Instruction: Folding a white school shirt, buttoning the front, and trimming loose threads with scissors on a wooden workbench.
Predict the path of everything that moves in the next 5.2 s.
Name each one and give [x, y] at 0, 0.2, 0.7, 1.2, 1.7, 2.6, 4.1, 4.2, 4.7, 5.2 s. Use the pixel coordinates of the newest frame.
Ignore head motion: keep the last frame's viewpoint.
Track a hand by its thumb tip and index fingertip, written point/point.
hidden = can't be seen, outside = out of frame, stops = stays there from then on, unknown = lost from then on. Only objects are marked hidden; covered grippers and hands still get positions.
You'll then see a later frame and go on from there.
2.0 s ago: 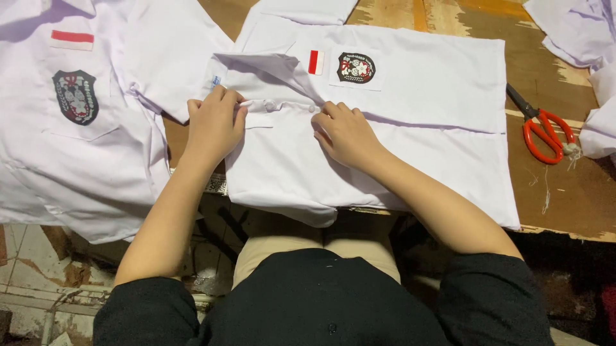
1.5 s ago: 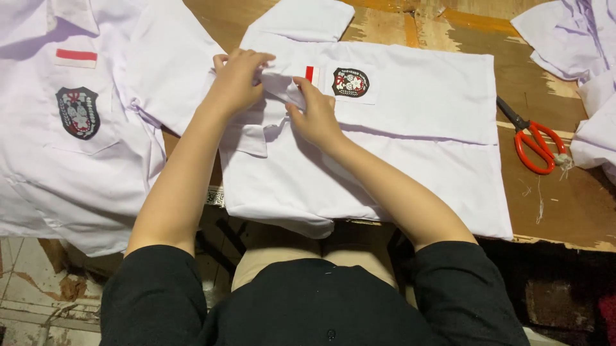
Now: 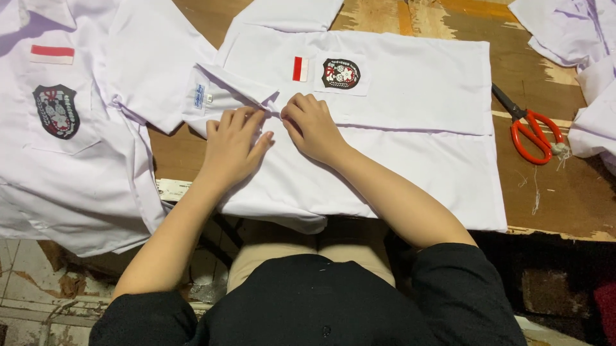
red-handled scissors: [524, 122] [524, 122] [524, 122] [524, 122] [524, 122] [523, 118] [407, 130] stops
left hand: [271, 134]/[265, 115] [267, 122]/[259, 113] [336, 119]/[340, 104] [334, 108]/[332, 105] [330, 100]/[334, 100] [342, 106]/[352, 102] [341, 107]/[344, 107] stops
right hand: [284, 121]/[283, 119] [302, 134]/[295, 119] [367, 107]/[366, 109] [399, 118]/[401, 116] [474, 107]/[478, 98] [517, 126]/[538, 132] [405, 157]/[418, 132] [405, 156]/[418, 131] [405, 155]/[419, 131] [402, 157]/[417, 137]

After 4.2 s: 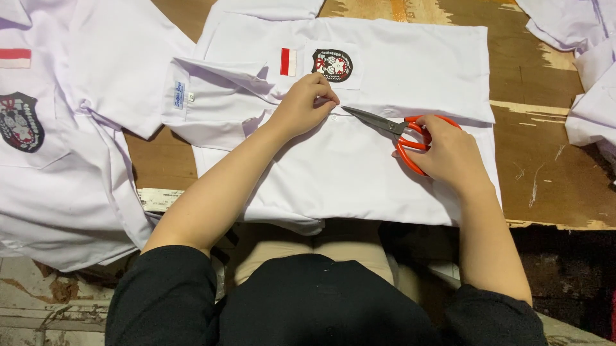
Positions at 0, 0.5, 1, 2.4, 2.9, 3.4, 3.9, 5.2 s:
red-handled scissors: [404, 132] [403, 133] [401, 134] [398, 135] [424, 127] [524, 150] [543, 150] [543, 150]
right hand: [402, 155]/[415, 127] [401, 153]/[415, 127] [399, 155]/[413, 133] [397, 153]/[408, 132] [419, 146]/[434, 124] [519, 157]/[530, 167] [332, 155]/[340, 116] [421, 51]/[441, 24]

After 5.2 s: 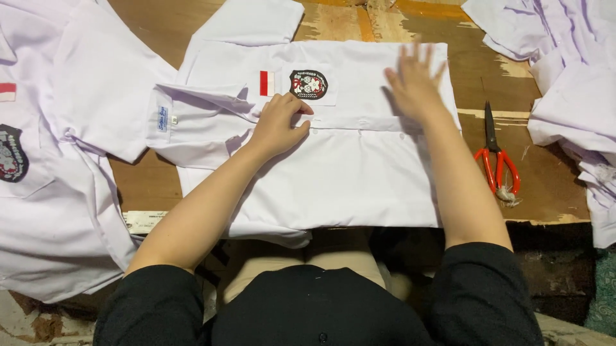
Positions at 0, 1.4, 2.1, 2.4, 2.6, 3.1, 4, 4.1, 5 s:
left hand: [307, 122]/[310, 117] [305, 127]/[310, 117] [216, 29]/[194, 37] [200, 9]/[200, 26] [199, 6]/[196, 22] [194, 21]/[175, 30] [190, 74]/[182, 76] [196, 122]/[187, 116] [202, 142]/[180, 118]
right hand: [387, 67]/[403, 43] [434, 58]/[445, 46] [439, 48]/[444, 54] [439, 44]/[448, 51] [442, 43]/[451, 45] [447, 49]/[464, 62] [459, 91]/[459, 98] [452, 126]/[454, 135] [462, 144]/[467, 152]

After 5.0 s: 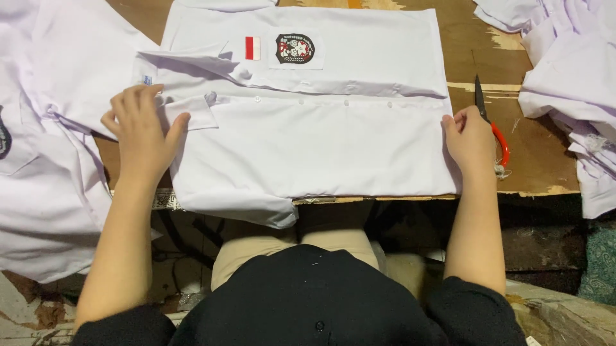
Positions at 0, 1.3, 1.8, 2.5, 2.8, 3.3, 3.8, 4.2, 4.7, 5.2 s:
left hand: [185, 116]/[161, 92] [184, 170]/[151, 152] [177, 174]/[170, 160] [290, 165]/[271, 134] [238, 161]/[213, 141] [263, 155]/[255, 129] [175, 186]/[158, 186] [172, 166]/[151, 164] [177, 176]/[151, 166] [257, 172]/[252, 149]
right hand: [449, 116]/[454, 125] [364, 183]/[365, 165] [425, 177]/[441, 157] [369, 143]/[372, 118] [416, 135]/[428, 115] [308, 158]/[305, 130] [307, 149]/[309, 124] [228, 130]/[224, 121] [236, 117]/[233, 112] [274, 173]/[270, 147]

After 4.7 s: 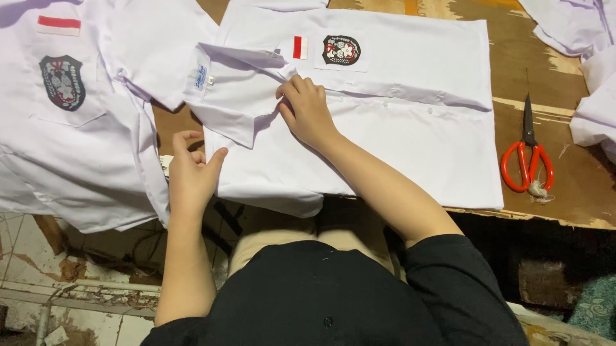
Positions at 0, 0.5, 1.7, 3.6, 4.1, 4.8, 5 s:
left hand: [220, 152]/[198, 139] [297, 159]/[295, 136] [281, 141]/[257, 112] outside [238, 142]/[238, 113] [223, 84]/[211, 67] [203, 46]/[192, 21]
right hand: [281, 104]/[279, 99] [312, 162]/[311, 137] [416, 143]/[432, 122] [308, 152]/[316, 125] [435, 145]/[467, 131] [358, 130]/[376, 105] [312, 93]/[312, 60]

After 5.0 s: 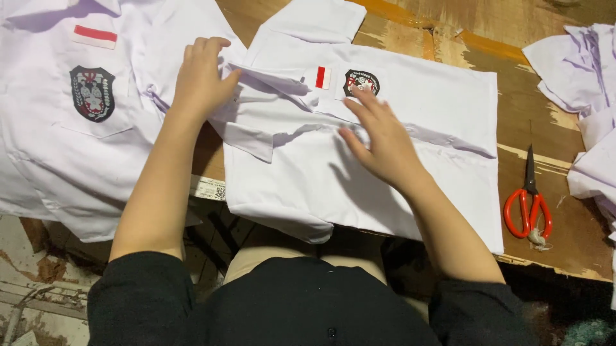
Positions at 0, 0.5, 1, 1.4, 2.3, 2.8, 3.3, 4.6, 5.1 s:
left hand: [238, 74]/[230, 50] [220, 79]/[240, 69] [259, 120]/[269, 99] [254, 104]/[258, 102] [296, 74]/[261, 34] stops
right hand: [341, 132]/[345, 101] [276, 123]/[263, 102] [279, 103]/[267, 82] [324, 57]/[322, 39] [301, 46]/[290, 28] [292, 29]/[282, 19] [289, 18]/[284, 4] [309, 7]/outside [416, 69]/[427, 55]

